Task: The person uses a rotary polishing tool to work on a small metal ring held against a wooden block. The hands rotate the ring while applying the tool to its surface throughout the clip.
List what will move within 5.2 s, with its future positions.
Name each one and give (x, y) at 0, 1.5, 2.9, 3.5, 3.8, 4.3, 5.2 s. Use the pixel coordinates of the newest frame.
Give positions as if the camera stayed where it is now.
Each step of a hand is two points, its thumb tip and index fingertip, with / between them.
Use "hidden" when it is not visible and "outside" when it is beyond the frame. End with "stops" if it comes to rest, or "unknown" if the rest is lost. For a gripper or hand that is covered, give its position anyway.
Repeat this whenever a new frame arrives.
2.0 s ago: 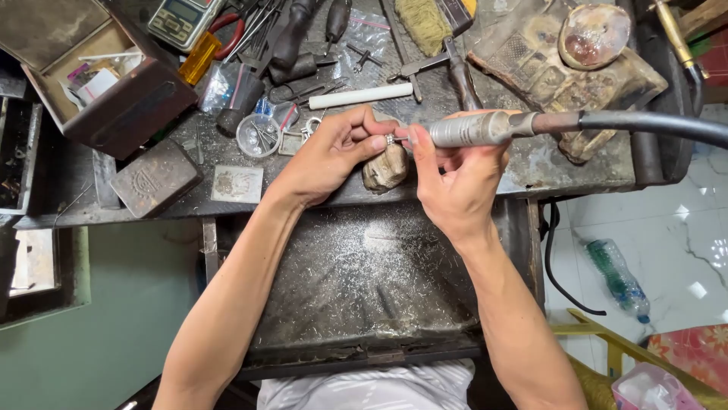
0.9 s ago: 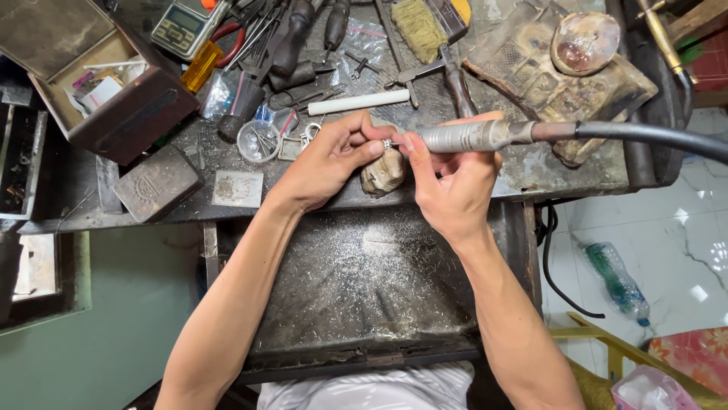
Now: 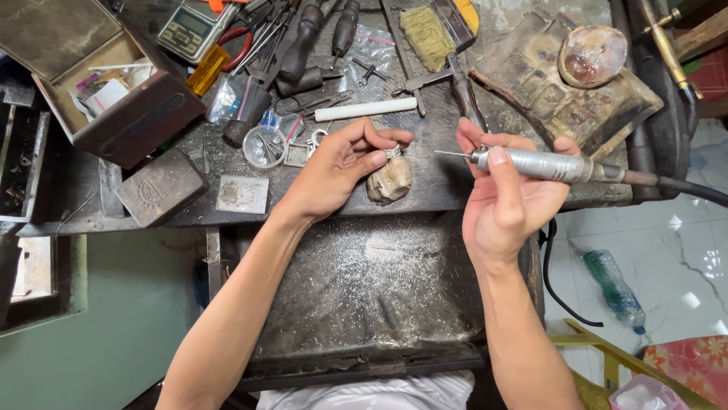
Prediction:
silver rotary tool handpiece: (544, 166) (502, 151) (495, 139) (494, 140) (491, 145) (493, 143) (510, 149)
right hand: (497, 151)/(551, 142) (502, 105)/(479, 144) (473, 101)/(463, 135) (467, 103)/(458, 137) (464, 106)/(458, 140) (461, 106)/(457, 139) (519, 96)/(492, 129)

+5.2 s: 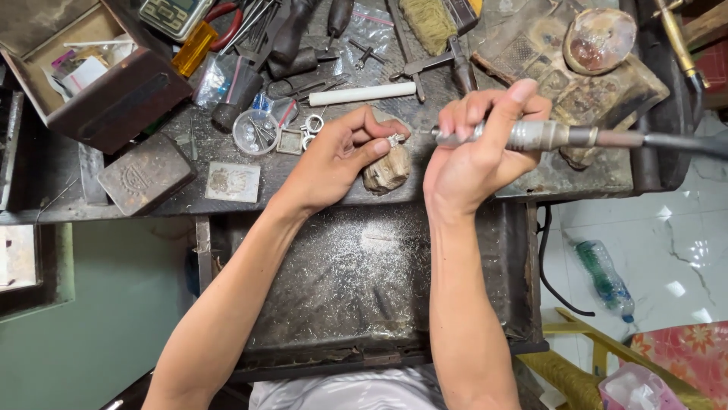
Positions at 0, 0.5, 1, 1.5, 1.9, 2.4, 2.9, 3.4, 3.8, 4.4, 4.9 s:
silver rotary tool handpiece: (519, 136) (509, 138) (503, 128) (502, 124) (501, 127) (501, 132) (522, 146) (505, 145) (501, 143) (498, 147) (483, 143)
left hand: (392, 143)/(392, 144) (393, 144)/(392, 144) (392, 144)/(379, 146) (393, 143)/(380, 146) (393, 144)/(380, 147) (394, 144)/(379, 146) (393, 138)/(387, 125) (384, 147)/(387, 129) (387, 140)/(392, 135) (388, 141)/(389, 140) (390, 140)/(370, 143)
right hand: (531, 79)/(500, 115) (523, 86)/(490, 133) (486, 91)/(478, 128) (483, 88)/(475, 125) (483, 90)/(473, 126) (483, 92)/(475, 129) (516, 97)/(496, 138) (495, 97)/(478, 137) (494, 94)/(479, 136) (490, 98)/(474, 137) (462, 102)/(462, 133)

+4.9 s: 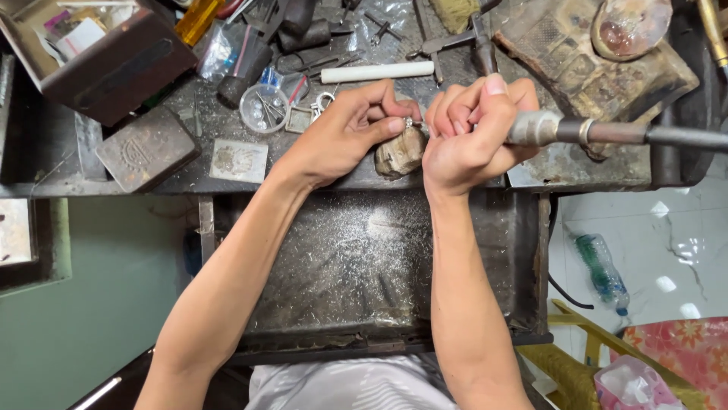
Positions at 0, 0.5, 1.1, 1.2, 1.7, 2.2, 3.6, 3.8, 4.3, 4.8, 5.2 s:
silver rotary tool handpiece: (510, 128) (512, 119) (516, 117) (517, 118) (529, 127) (524, 126) (513, 122) (515, 126) (528, 133) (522, 130) (521, 130)
right hand: (491, 82)/(487, 117) (488, 81)/(488, 115) (488, 78)/(487, 114) (488, 78)/(490, 114) (509, 88)/(500, 120) (504, 86)/(495, 119) (480, 90)/(485, 121) (483, 92)/(486, 120) (506, 94)/(499, 123) (499, 91)/(493, 121) (498, 90)/(493, 121)

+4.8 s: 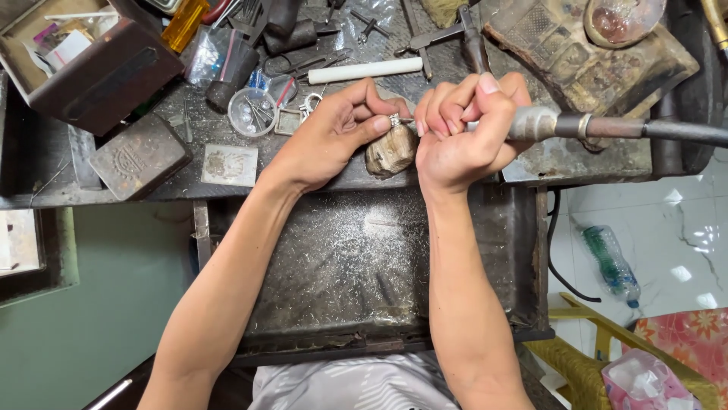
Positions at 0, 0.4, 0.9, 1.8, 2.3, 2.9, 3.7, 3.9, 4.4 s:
silver rotary tool handpiece: (508, 123) (507, 123) (507, 121) (503, 112) (505, 107) (507, 106) (524, 122) (514, 125) (498, 121)
right hand: (484, 84)/(479, 115) (482, 83)/(480, 115) (483, 81)/(478, 113) (473, 74)/(475, 110) (474, 71)/(477, 104) (475, 70)/(477, 104) (538, 69)/(502, 101) (506, 70)/(491, 111) (477, 76)/(479, 110)

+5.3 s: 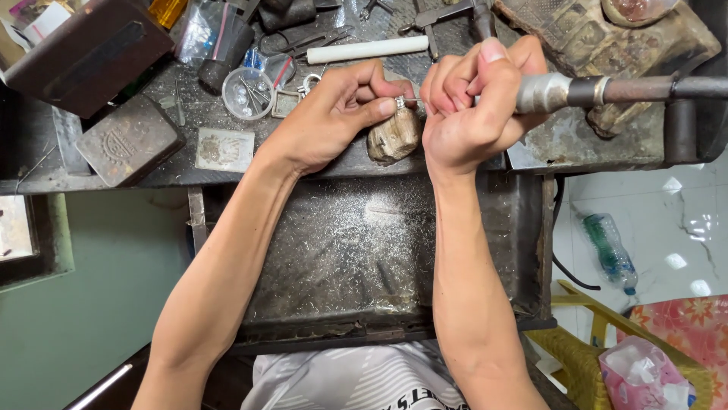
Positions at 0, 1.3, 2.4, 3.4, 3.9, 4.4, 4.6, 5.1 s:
silver rotary tool handpiece: (516, 95) (533, 71) (530, 98) (518, 98) (515, 95) (514, 95) (514, 97) (529, 105)
right hand: (487, 53)/(489, 88) (543, 13)/(518, 57) (511, 49)/(505, 93) (484, 59)/(486, 93) (481, 58)/(486, 90) (478, 57)/(483, 89) (479, 58)/(482, 89) (494, 65)/(495, 96)

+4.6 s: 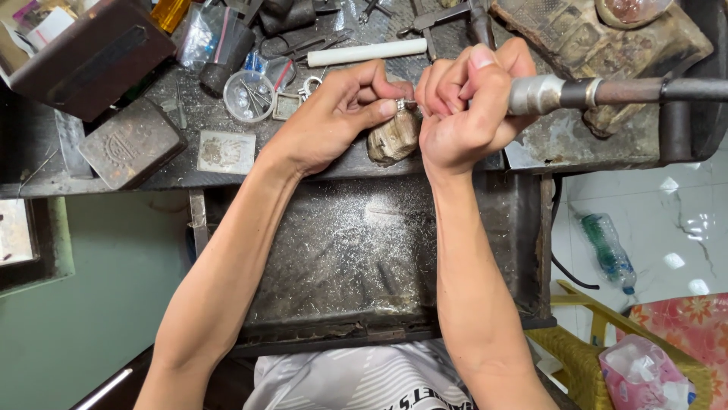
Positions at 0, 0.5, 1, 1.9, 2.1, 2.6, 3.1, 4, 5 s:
silver rotary tool handpiece: (511, 97) (526, 105) (519, 107) (511, 107) (511, 110) (505, 105) (507, 95) (544, 93) (524, 48)
right hand: (477, 59)/(480, 90) (492, 66)/(492, 96) (486, 68)/(490, 98) (475, 69)/(478, 101) (475, 72)/(480, 103) (467, 69)/(474, 98) (470, 60)/(480, 90) (516, 52)/(512, 87) (510, 6)/(502, 42)

